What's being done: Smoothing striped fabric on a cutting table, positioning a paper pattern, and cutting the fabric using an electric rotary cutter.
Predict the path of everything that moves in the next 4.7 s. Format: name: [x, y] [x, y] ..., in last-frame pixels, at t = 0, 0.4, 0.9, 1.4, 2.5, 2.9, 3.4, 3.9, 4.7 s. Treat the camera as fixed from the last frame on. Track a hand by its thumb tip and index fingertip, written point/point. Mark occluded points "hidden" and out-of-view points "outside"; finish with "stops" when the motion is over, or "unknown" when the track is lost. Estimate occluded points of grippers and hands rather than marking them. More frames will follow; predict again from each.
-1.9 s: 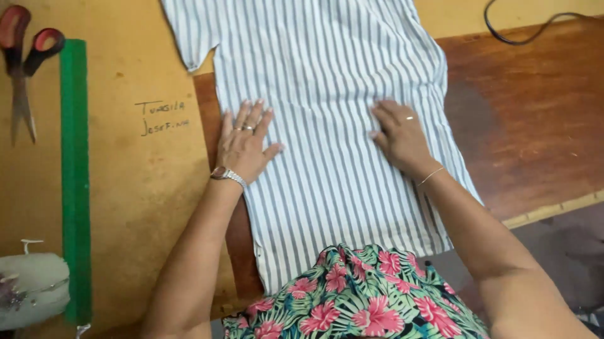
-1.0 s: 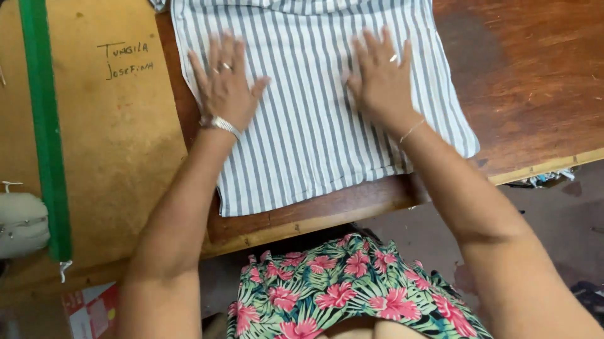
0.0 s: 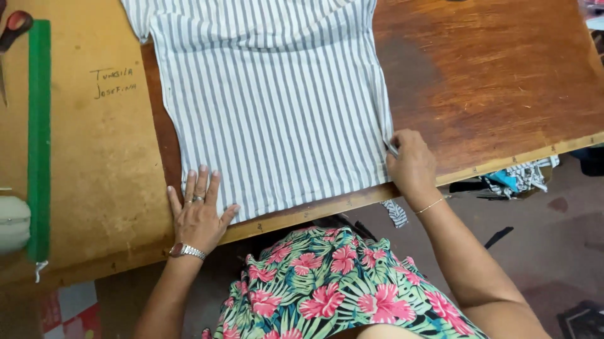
blue and white striped garment: [269, 71] [261, 73] [252, 77] [241, 72] [248, 91] [245, 83] [244, 84] [243, 74] [245, 82]
left hand: [237, 206]/[216, 173] [242, 200]/[224, 172] [366, 153]/[367, 152] [327, 90]/[332, 90] [337, 100]/[365, 85] [351, 104]/[353, 75] [354, 72]/[356, 57] [334, 56]/[323, 58] [348, 106]/[351, 81]
right hand: [389, 157]/[393, 143] [375, 162]/[386, 144] [361, 179]/[367, 166] [363, 194]/[375, 184] [370, 144]/[367, 129] [378, 133]/[369, 112] [379, 149]/[370, 128] [373, 182]/[376, 174] [386, 192]/[386, 177]

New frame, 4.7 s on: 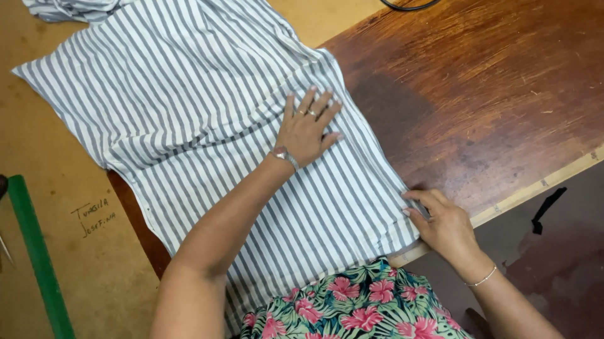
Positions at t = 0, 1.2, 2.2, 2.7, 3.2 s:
blue and white striped garment: [231, 141] [256, 127] [313, 138] [325, 121] [339, 98]
left hand: [342, 133]/[339, 103] [281, 241]/[255, 207] [265, 254]/[250, 217] [258, 273]/[242, 225] [282, 93]/[265, 60]
right hand: [408, 211]/[404, 196] [357, 204]/[361, 165] [411, 239]/[431, 207] [397, 242]/[410, 208] [396, 78]/[405, 51]

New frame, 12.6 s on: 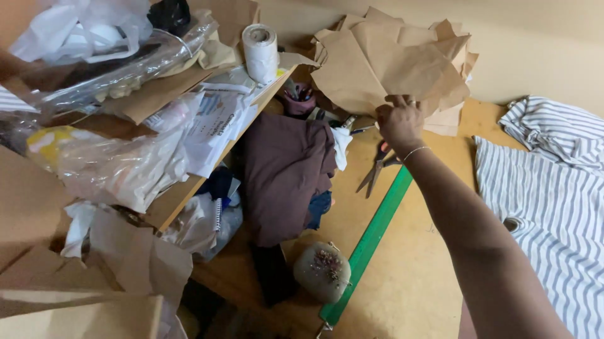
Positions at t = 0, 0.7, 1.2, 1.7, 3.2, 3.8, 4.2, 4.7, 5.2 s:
blue and white striped garment: [562, 231] [562, 231] [562, 231] [562, 231] [603, 250] [582, 277] stops
brown paper pattern piece: [387, 68] [570, 194] outside outside outside outside outside outside outside
right hand: [381, 113]/[378, 113] outside outside outside outside outside outside outside outside

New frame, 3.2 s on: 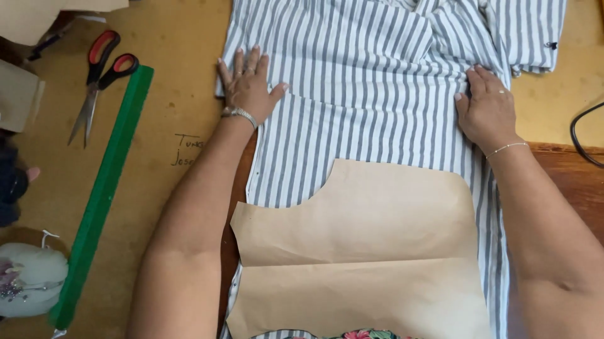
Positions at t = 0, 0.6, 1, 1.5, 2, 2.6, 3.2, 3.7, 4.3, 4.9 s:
blue and white striped garment: [373, 113] [361, 152] [361, 152] [361, 152] [361, 152] [361, 152] [361, 152] [361, 152] [361, 152] [376, 143]
brown paper pattern piece: [363, 259] [363, 259] [359, 254] [341, 230] [359, 235] [371, 251] [349, 262] [358, 247] [356, 237] [353, 242]
left hand: [285, 83]/[267, 57] [276, 191]/[265, 141] outside/[270, 330] [287, 325]/[288, 307] [279, 332]/[277, 323] [218, 332]/[224, 338] outside [290, 337]/[295, 328] [402, 296]/[413, 280] [464, 303]/[474, 256]
right hand: [460, 94]/[470, 70] [512, 182]/[517, 161] outside/[543, 332] [438, 302]/[452, 289] [445, 305]/[438, 295] [467, 335]/[462, 320] [444, 314]/[459, 301] [463, 312]/[466, 296] [480, 273]/[493, 273] [486, 272]/[499, 254]

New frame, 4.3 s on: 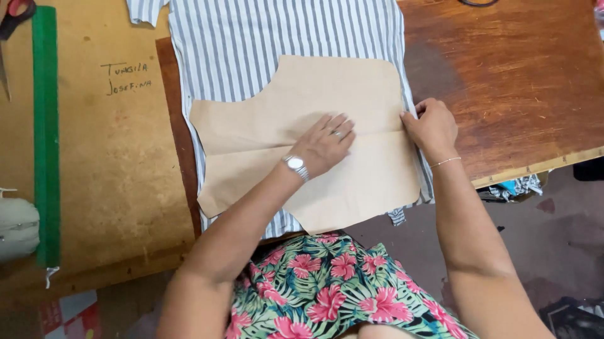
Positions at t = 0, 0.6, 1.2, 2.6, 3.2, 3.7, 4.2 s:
blue and white striped garment: [288, 28] [290, 25] [267, 31] stops
brown paper pattern piece: [311, 143] [312, 148] [326, 142] [334, 140] [340, 132] [334, 137] [331, 138]
left hand: [348, 151]/[353, 134] [398, 142]/[398, 103] [324, 146]/[319, 119] [281, 169]/[261, 130] [280, 167]/[259, 129] [270, 179]/[248, 144] [271, 180]/[249, 145]
right hand: [406, 117]/[417, 114] [411, 115]/[419, 99] [380, 114]/[382, 98] [397, 89]/[380, 77] [387, 85]/[375, 78] stops

